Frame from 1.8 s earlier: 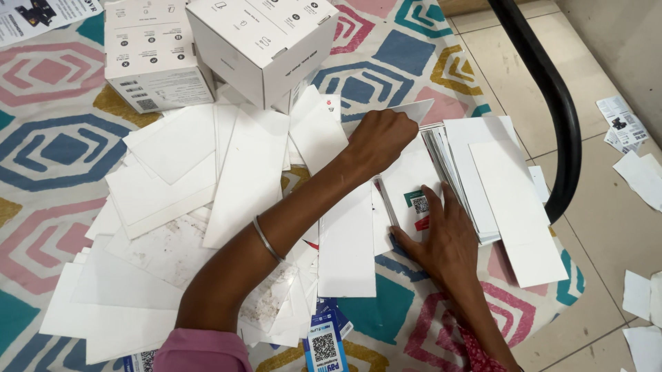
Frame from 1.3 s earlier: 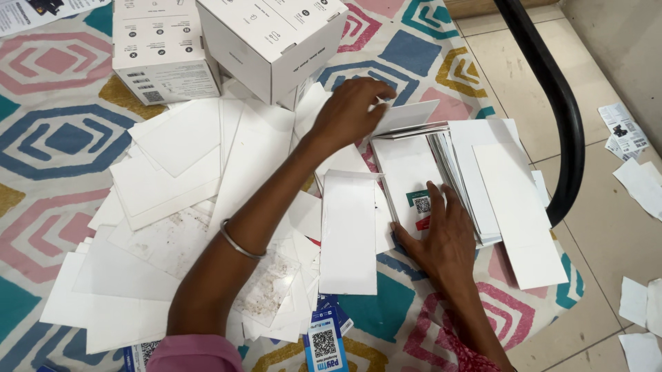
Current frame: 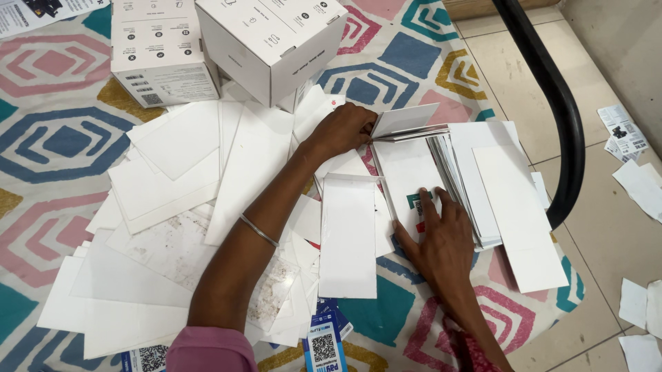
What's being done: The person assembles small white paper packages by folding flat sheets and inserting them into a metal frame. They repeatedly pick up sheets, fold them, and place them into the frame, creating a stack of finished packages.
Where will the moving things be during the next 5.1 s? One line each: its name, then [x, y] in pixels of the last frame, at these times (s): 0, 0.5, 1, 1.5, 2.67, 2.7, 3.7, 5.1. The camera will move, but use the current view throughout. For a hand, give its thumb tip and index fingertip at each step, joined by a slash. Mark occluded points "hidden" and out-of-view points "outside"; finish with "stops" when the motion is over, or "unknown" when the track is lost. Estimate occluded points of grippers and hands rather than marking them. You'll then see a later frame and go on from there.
plain white folded sheet: [349, 237] [349, 237] [349, 237] [349, 237] [427, 217] [426, 218] [420, 187] [433, 185]
left hand: [368, 143]/[372, 135] [365, 144]/[373, 133] [366, 145]/[371, 134] [365, 144]/[372, 130] [392, 175]/[387, 161] [389, 175]/[384, 162] [456, 220]/[467, 193] [461, 212]/[471, 186]
right hand: [395, 224]/[426, 191] [393, 224]/[423, 189] [393, 222]/[423, 186] [395, 222]/[424, 187] [410, 292]/[430, 225] [408, 293]/[430, 223] [530, 229]/[547, 202] [512, 221]/[565, 174]

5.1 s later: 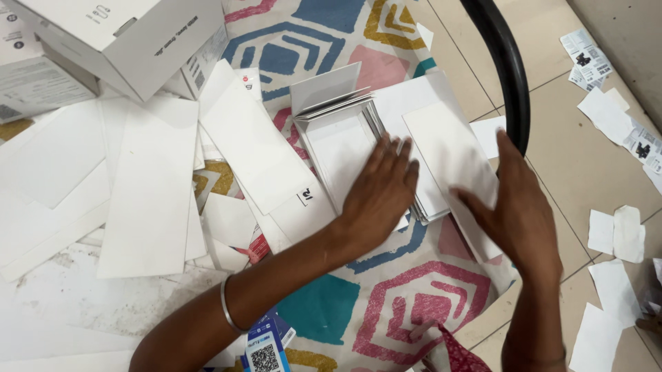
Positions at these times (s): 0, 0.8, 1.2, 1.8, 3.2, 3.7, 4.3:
plain white folded sheet: [352, 170] [353, 168] [360, 188] stops
long flat white sheet: [457, 178] [435, 133] [444, 145] [445, 136] [446, 144] [447, 143] [451, 149]
left hand: [401, 190]/[408, 159] [408, 204]/[415, 195] [442, 73]/[442, 64] [444, 52]/[405, 61] [392, 81]/[393, 72] [393, 83]/[394, 75] [411, 83]/[417, 80]
right hand: [453, 193]/[503, 134] [439, 191]/[465, 160] [472, 224]/[482, 171] [446, 210]/[442, 190] [466, 229]/[493, 196] [463, 225]/[490, 193] [445, 235]/[460, 192]

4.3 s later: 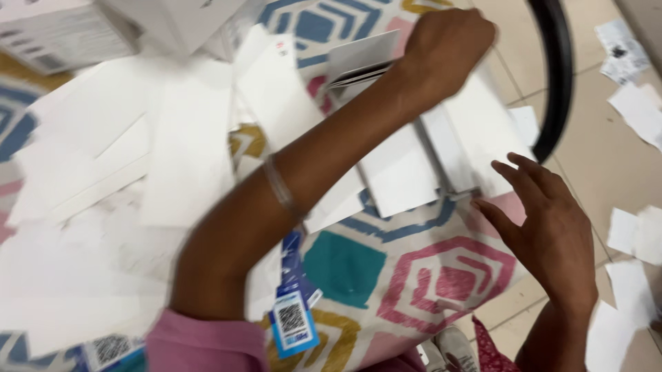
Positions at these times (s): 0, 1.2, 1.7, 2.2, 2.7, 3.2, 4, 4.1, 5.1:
bunch of long white sheets: [189, 145] [189, 145] [189, 145] [213, 161] [234, 165] [235, 184] [195, 230] [193, 233] [194, 225]
stained white sheet: [109, 248] [152, 262] [159, 270] [134, 283] [115, 263] [88, 272] [10, 345] [30, 324] [30, 324]
left hand: [454, 56]/[460, 54] [189, 314]/[148, 252] [194, 313]/[146, 250] [155, 267]/[118, 202] [248, 286]/[235, 223] [242, 283]/[236, 228] [198, 308]/[182, 217] [172, 339]/[182, 226] [60, 204]/outside
right hand: [476, 210]/[496, 168] [233, 289]/[217, 243] [240, 290]/[224, 244] [244, 214]/[236, 162] [242, 228]/[233, 190] [252, 263]/[227, 211] [251, 311]/[234, 240] [252, 311]/[233, 238] [241, 265]/[216, 190]

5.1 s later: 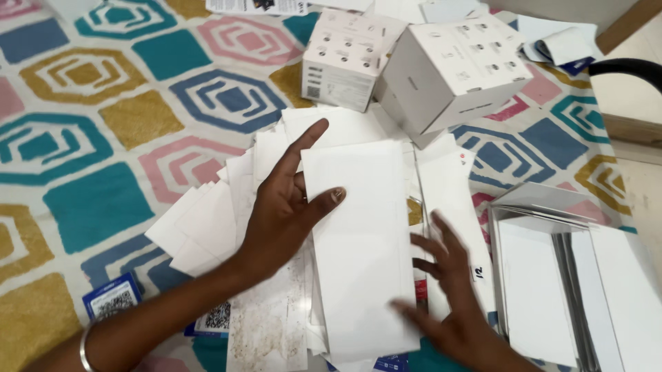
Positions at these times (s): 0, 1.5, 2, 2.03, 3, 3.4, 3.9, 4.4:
bunch of long white sheets: [362, 250] [434, 195] [431, 189] [427, 189] [421, 200] [417, 191] [660, 302] outside
left hand: [345, 191]/[320, 120] [429, 175]/[438, 164] [449, 219]/[436, 131] [451, 223]/[438, 128] [464, 257]/[462, 170] [468, 224]/[431, 141] outside [613, 178]/[614, 175]
right hand: [394, 304]/[407, 233] [479, 237]/[482, 219] [471, 256]/[488, 234] [454, 267]/[467, 241] [402, 286]/[435, 221] [429, 306]/[455, 228] outside [644, 362]/outside

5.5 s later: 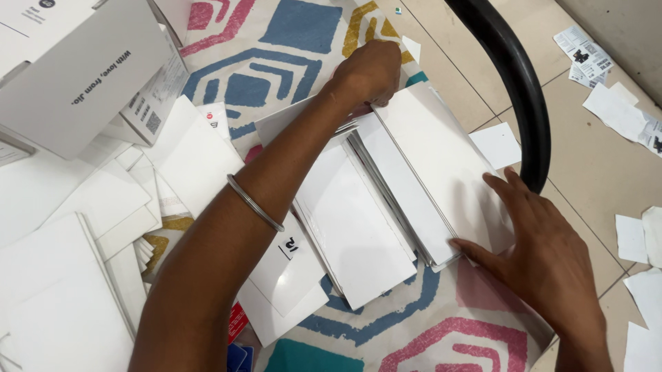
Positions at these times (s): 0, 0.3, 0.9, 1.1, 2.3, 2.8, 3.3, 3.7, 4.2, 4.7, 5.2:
bunch of long white sheets: [445, 170] [443, 170] [449, 172] [449, 172] [452, 183] stops
bunch of long white sheets: [57, 300] [57, 300] [57, 300] [57, 300] [57, 300] [57, 300] [165, 286] [184, 276] [201, 276] [201, 293] [138, 266]
left hand: [379, 96]/[380, 87] [376, 98]/[389, 93] [379, 101]/[388, 95] [376, 92]/[379, 85] [316, 236]/[343, 178] outside outside/[122, 347] outside/[47, 341] outside outside unknown
right hand: [453, 248]/[495, 178] [457, 258]/[491, 191] [461, 260]/[490, 197] [465, 263]/[487, 203] [416, 319]/[411, 256] outside/[163, 359] [182, 347]/[175, 278] outside/[192, 325] outside outside/[161, 369] outside/[118, 282]

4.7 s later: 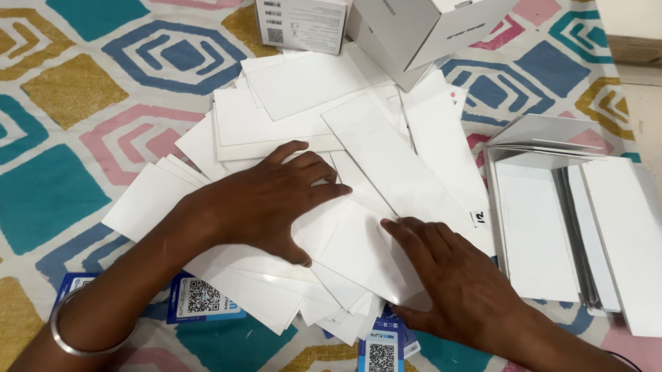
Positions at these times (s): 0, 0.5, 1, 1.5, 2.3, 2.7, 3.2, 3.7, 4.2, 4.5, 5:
bunch of long white sheets: [398, 196] [401, 151] [424, 165] [418, 171] [450, 157] outside [631, 209] [628, 208] [621, 207] stops
left hand: [300, 270]/[348, 186] [331, 181]/[282, 2] [421, 265]/[468, 112] [428, 255]/[459, 158] [493, 160]/[458, 77] outside [595, 119]/[594, 110] [583, 132]/[586, 125] [580, 131]/[583, 126] stops
right hand: [391, 316]/[387, 219] [438, 262]/[467, 138] [409, 283]/[426, 162] [403, 283]/[419, 168] [525, 321]/[530, 205] outside [622, 254]/outside [613, 251]/outside [605, 250]/outside [609, 245]/outside [611, 243]/[653, 224]

